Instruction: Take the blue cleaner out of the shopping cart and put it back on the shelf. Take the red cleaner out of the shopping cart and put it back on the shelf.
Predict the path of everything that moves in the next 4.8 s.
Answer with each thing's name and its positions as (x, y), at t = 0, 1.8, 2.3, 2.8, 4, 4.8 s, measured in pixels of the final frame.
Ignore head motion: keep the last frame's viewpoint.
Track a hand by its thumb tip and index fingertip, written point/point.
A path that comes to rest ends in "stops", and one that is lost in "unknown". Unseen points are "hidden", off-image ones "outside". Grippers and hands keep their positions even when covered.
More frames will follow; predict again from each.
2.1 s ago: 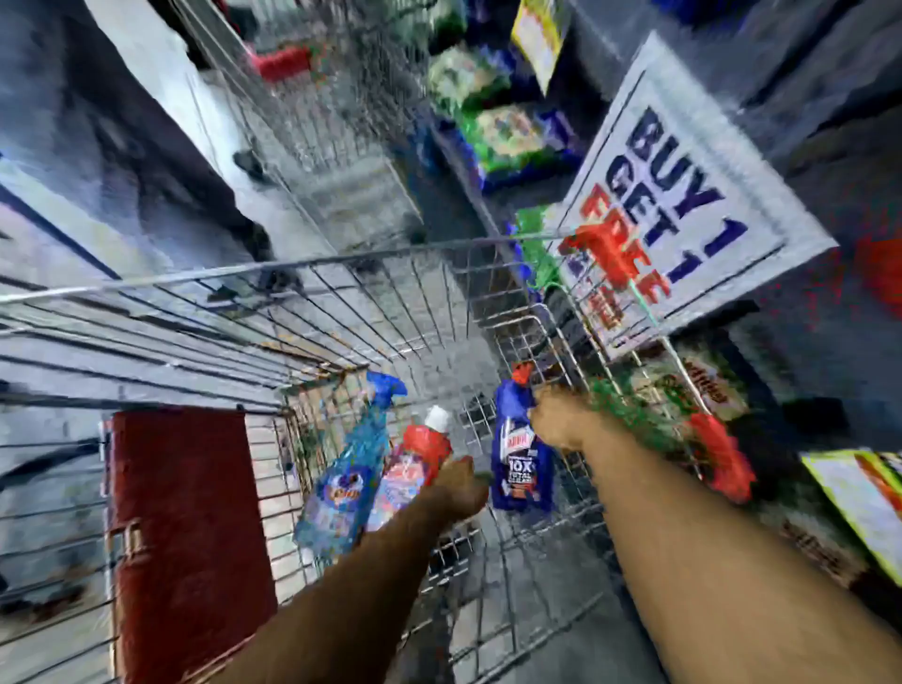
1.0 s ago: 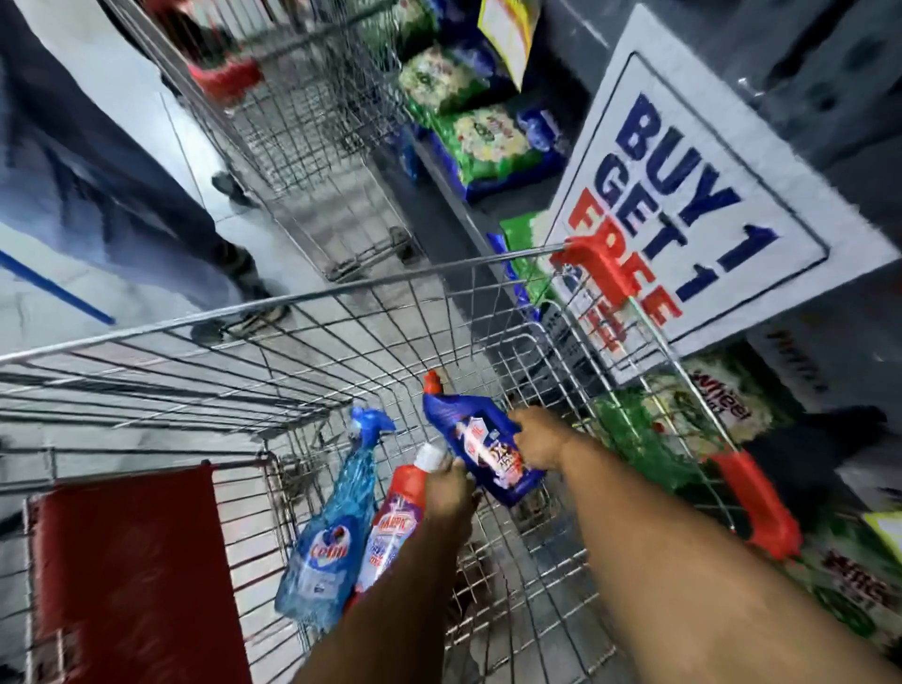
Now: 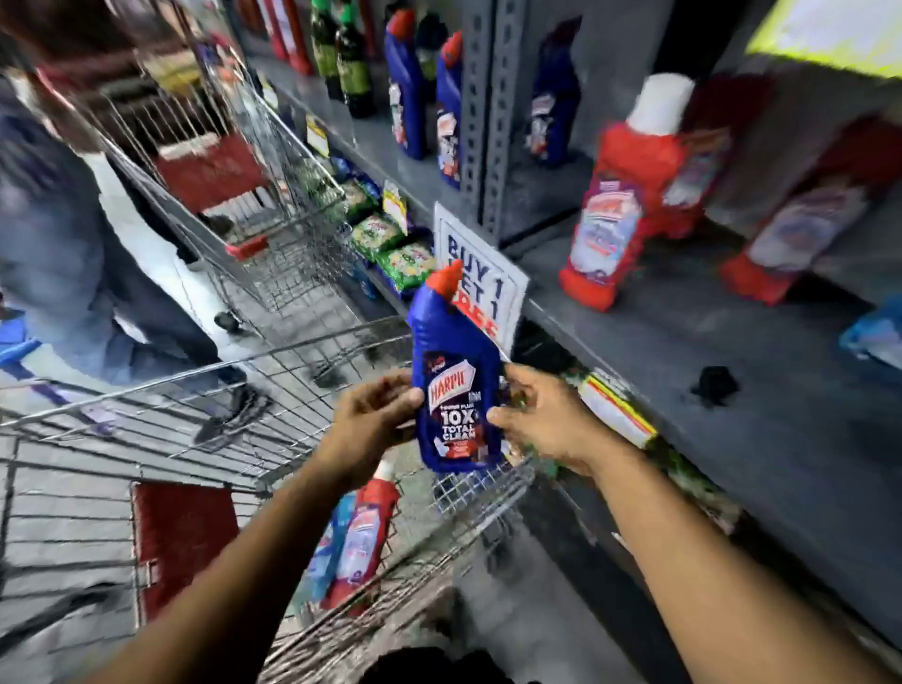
dark blue Harpic cleaner bottle: (455, 381) outside stops
red Harpic cleaner bottle: (364, 536) (364, 536) (364, 536) (358, 528) (451, 393) (727, 254)
left hand: (433, 401)/(434, 387) (701, 556)/(709, 541) (318, 510)/(309, 519) (328, 589)/(327, 575) (397, 497)/(411, 457) (649, 350)/(643, 323)
right hand: (495, 423)/(488, 376) outside (421, 448)/(418, 426) (373, 479)/(374, 448) (504, 300)/(530, 278) (766, 161)/(812, 135)

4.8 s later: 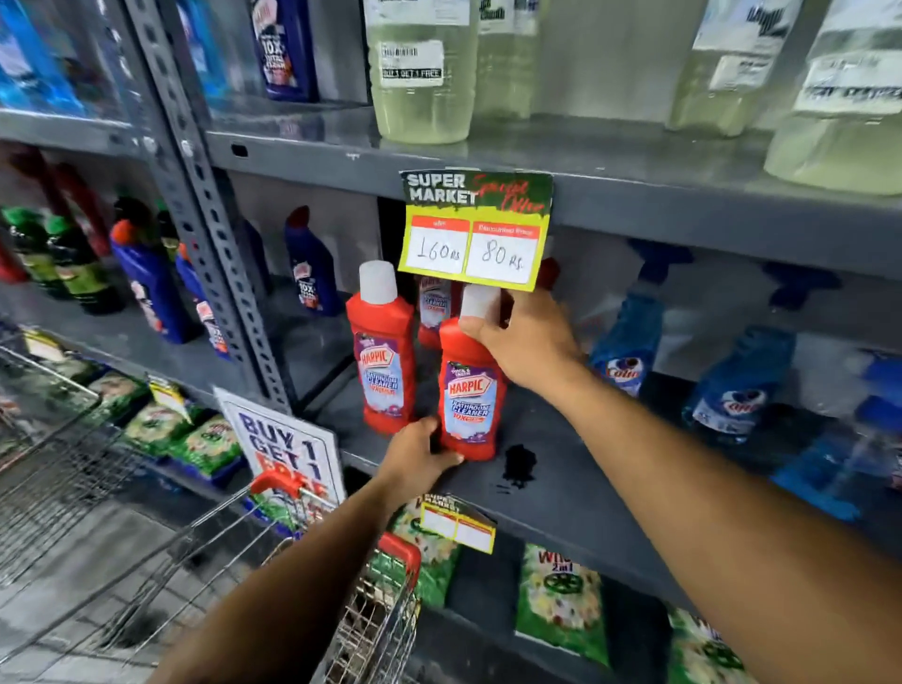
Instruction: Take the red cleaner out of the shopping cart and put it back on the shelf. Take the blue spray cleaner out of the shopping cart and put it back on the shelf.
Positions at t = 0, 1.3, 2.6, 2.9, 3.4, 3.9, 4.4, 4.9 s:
red Harpic cleaner bottle: (472, 378) hidden (501, 377) stops
blue Colin spray bottle: hidden outside (246, 639) (478, 568) (671, 429) (657, 420) (632, 419) (630, 422)
left hand: (462, 458)/(450, 434) outside outside outside/(416, 648) (630, 524)/(598, 492) (584, 489)/(600, 463) (543, 495)/(570, 460) (544, 507)/(566, 461)
right hand: (463, 313)/(485, 287) outside (238, 589)/(278, 544) (464, 538)/(488, 488) (672, 399)/(696, 370) (636, 433)/(673, 389) (624, 518)/(662, 464) (628, 511)/(645, 468)

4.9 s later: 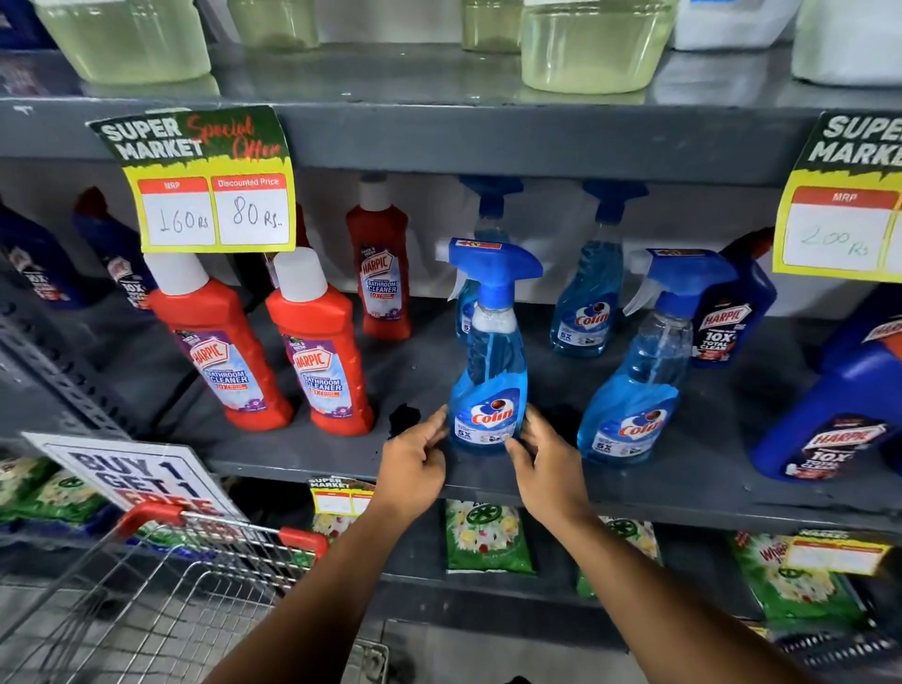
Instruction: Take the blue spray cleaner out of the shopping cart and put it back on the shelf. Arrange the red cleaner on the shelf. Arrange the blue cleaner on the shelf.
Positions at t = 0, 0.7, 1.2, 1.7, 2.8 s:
dark blue Harpic cleaner bottle: (837, 413) (837, 413) (837, 413) (837, 413) (816, 417)
red Harpic cleaner bottle: (320, 350) (313, 350) (349, 351) stops
left hand: (430, 459)/(445, 410) (316, 446)/(316, 392) (324, 457)/(332, 391) (336, 481)/(340, 439) (755, 501)/(783, 431)
right hand: (505, 441)/(515, 398) (356, 424)/(366, 385) (378, 421)/(385, 399) (411, 462)/(409, 426) (788, 487)/(809, 420)

